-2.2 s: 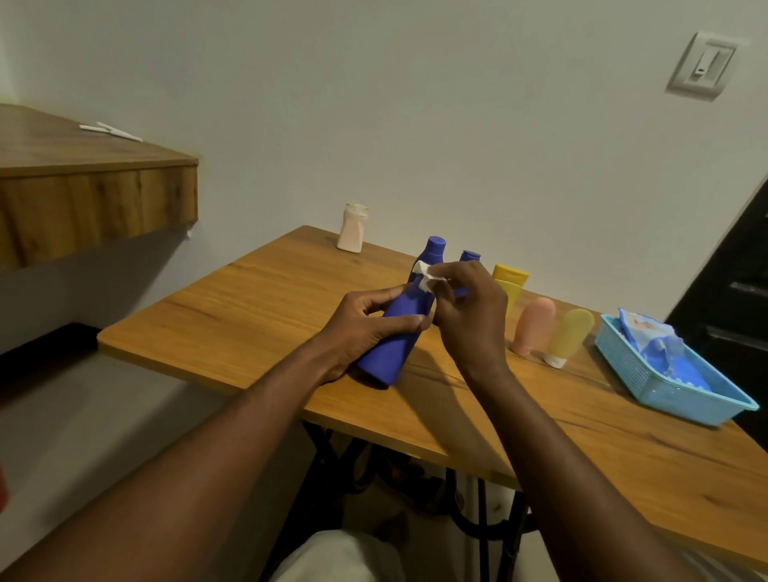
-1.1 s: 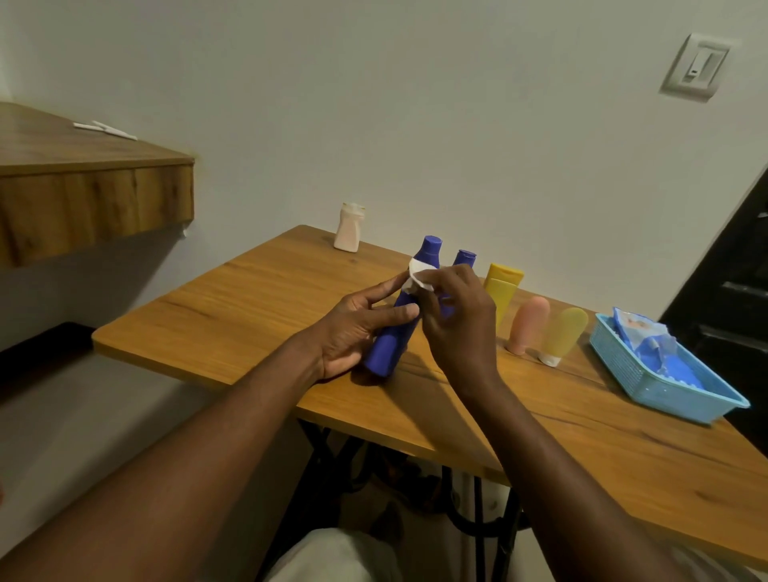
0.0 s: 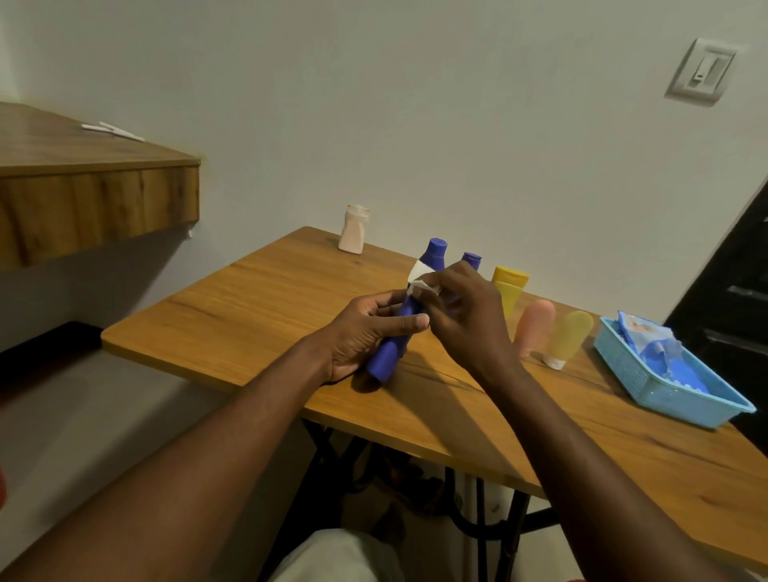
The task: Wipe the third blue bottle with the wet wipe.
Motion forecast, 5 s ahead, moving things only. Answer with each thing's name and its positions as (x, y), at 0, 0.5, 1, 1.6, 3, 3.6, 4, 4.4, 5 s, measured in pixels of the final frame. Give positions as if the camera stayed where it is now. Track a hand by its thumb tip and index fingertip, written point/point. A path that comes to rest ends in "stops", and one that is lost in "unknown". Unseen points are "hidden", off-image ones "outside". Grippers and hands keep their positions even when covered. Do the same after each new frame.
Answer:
white wet wipe: (420, 278) (426, 278) (439, 293) (439, 283) (404, 290) (428, 272) (428, 276) (428, 278) (431, 287)
left hand: (423, 323)/(430, 301) (421, 312)/(429, 292) (422, 326)/(423, 291) (424, 330)/(423, 284) (411, 324)/(419, 290) (411, 302)/(422, 272) (421, 313)/(425, 279) (421, 317)/(428, 286) (423, 326)/(425, 284)
right hand: (421, 294)/(418, 286) (429, 293)/(427, 280) (442, 296)/(440, 292) (442, 291)/(442, 284) (401, 321)/(396, 299) (429, 297)/(425, 276) (430, 296)/(424, 281) (432, 304)/(427, 284) (433, 306)/(427, 295)

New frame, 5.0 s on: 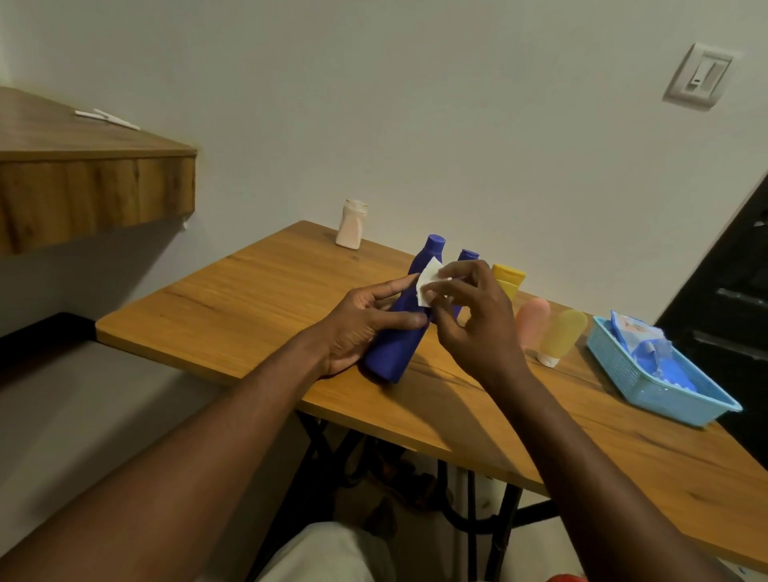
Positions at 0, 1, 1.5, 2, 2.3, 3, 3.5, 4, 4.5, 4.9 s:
blue plastic bottle: (398, 332) (404, 317) (405, 318) (406, 318) (405, 319) (402, 310) (404, 312) (402, 304) (392, 293) (397, 294)
white wet wipe: (430, 282) (461, 263) (417, 262) (426, 263) (420, 266) (417, 329) (422, 280) (397, 347) (409, 328) (423, 325)
left hand: (421, 321)/(423, 280) (418, 325)/(423, 279) (419, 327)/(424, 284) (419, 325)/(424, 280) (417, 324)/(422, 280) (415, 316)/(418, 279) (404, 291)/(419, 284) (414, 314)/(411, 289) (401, 296)/(394, 282) (403, 299)/(400, 281)
right hand: (431, 301)/(425, 290) (465, 264)/(469, 239) (443, 263)/(416, 250) (450, 267)/(424, 250) (446, 270)/(415, 259) (419, 326)/(423, 323) (423, 288)/(426, 279) (391, 349)/(394, 340) (405, 339)/(406, 329) (425, 329)/(422, 322)

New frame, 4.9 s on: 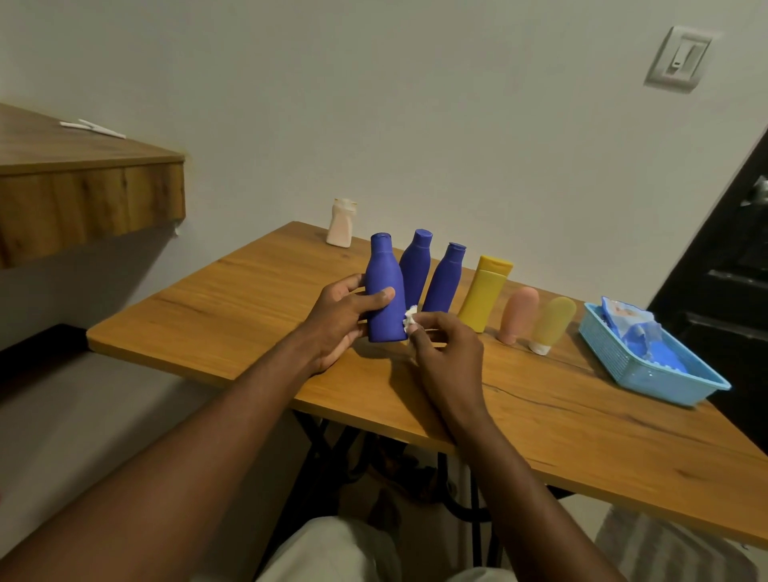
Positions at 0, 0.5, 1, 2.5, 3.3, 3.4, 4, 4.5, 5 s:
blue plastic bottle: (385, 290) (396, 298) (403, 312) (409, 311) (410, 313) (409, 312) (404, 299) (373, 259) (374, 251)
white wet wipe: (412, 319) (395, 323) (422, 310) (431, 312) (421, 264) (429, 262) (415, 335) (381, 301) (372, 303)
left hand: (392, 295)/(388, 278) (400, 302)/(403, 285) (404, 309)/(414, 293) (408, 315)/(416, 291) (408, 317)/(416, 297) (407, 315)/(415, 293) (400, 315)/(401, 281) (372, 275)/(371, 251) (371, 268)/(373, 246)
right hand: (414, 323)/(410, 317) (389, 341)/(385, 326) (421, 323)/(416, 310) (437, 306)/(434, 288) (439, 277)/(421, 254) (446, 273)/(434, 251) (418, 325)/(424, 306) (384, 298)/(382, 277) (376, 293)/(371, 284)

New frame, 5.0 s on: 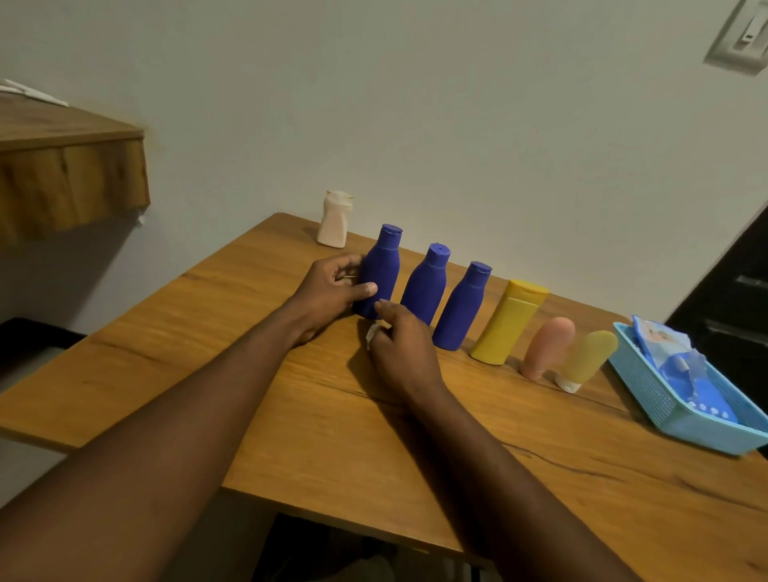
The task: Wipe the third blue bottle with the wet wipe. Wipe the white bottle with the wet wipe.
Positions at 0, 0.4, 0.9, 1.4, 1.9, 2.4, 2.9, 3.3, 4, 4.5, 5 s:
white wet wipe: (373, 335) (376, 340) (382, 338) (351, 262) (343, 167) (340, 184) (328, 182) (317, 229) (443, 329) (469, 346) (449, 346)
small white bottle: (335, 218) (335, 218) (335, 218) (335, 218) (335, 218) (335, 221) (304, 234) (291, 272) (399, 367) (440, 394) (434, 391)
left hand: (373, 290)/(374, 260) (368, 298)/(370, 262) (362, 302)/(373, 262) (341, 269)/(344, 250) (332, 204)/(321, 188) (353, 220)/(324, 200) (317, 238)/(298, 220) (307, 278)/(291, 254) (426, 378)/(401, 337) (476, 409)/(440, 360) (457, 401)/(439, 363)
right hand: (379, 324)/(373, 310) (382, 326)/(383, 303) (391, 324)/(389, 302) (369, 272)/(364, 236) (362, 160)/(348, 155) (356, 175)/(344, 172) (345, 175)/(335, 170) (336, 224)/(327, 218) (446, 335)/(441, 315) (465, 370)/(458, 332) (469, 350)/(446, 322)

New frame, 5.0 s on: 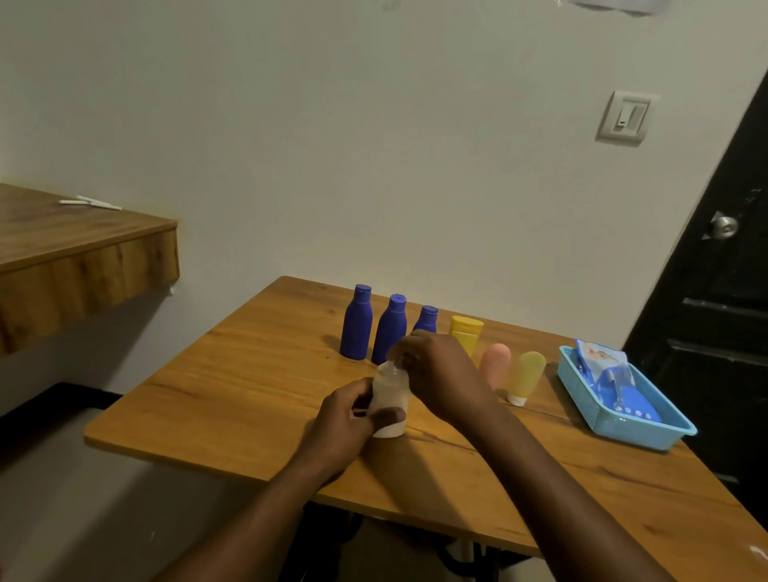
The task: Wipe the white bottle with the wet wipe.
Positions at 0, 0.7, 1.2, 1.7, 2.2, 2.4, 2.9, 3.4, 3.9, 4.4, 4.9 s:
white wet wipe: (390, 366) (393, 371) (415, 376) (412, 391) (401, 426) (417, 394) (400, 433) (394, 395) (396, 399) (397, 427) (405, 434)
left hand: (403, 407)/(394, 382) (402, 406)/(392, 383) (402, 412)/(392, 383) (406, 412)/(392, 379) (402, 409)/(391, 381) (402, 410)/(399, 382) (398, 428)/(395, 385) (392, 423)/(395, 387) (394, 425)/(395, 384) stops
right hand: (404, 368)/(388, 350) (396, 373)/(381, 355) (425, 375)/(412, 363) (419, 391)/(416, 383) (405, 418)/(402, 415) (418, 405)/(418, 397) (407, 419)/(402, 414) (393, 422)/(391, 394) (405, 400)/(404, 391) (409, 415)/(407, 413) (411, 423)/(407, 420)

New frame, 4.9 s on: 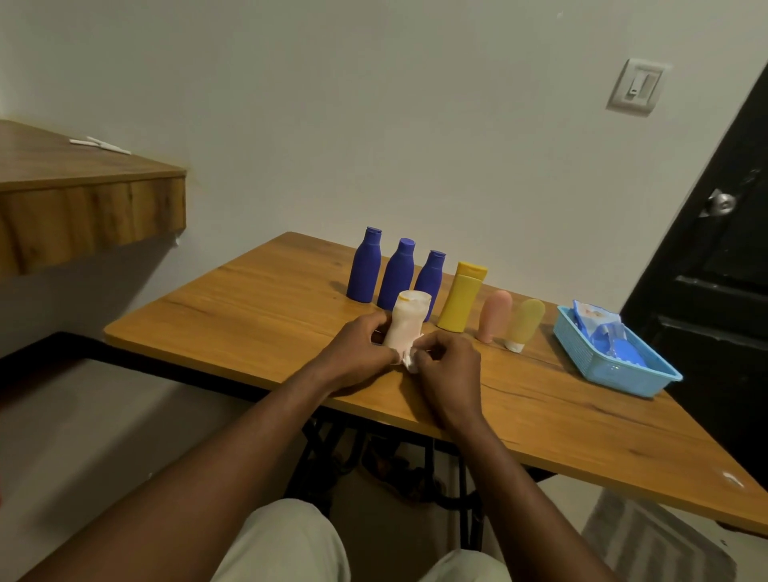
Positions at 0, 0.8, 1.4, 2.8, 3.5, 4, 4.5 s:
white wet wipe: (412, 356) (429, 328) (418, 371) (431, 306) (426, 351) (429, 323) (426, 354)
left hand: (404, 353)/(401, 314) (426, 352)/(411, 314) (425, 353)/(409, 315) (423, 346)/(403, 310) (415, 343)/(402, 321) stops
right hand: (417, 347)/(414, 343) (433, 328)/(434, 313) (419, 351)/(415, 349) (442, 308)/(440, 301) (433, 337)/(433, 333) (438, 315)/(436, 308) (431, 344)/(425, 340)

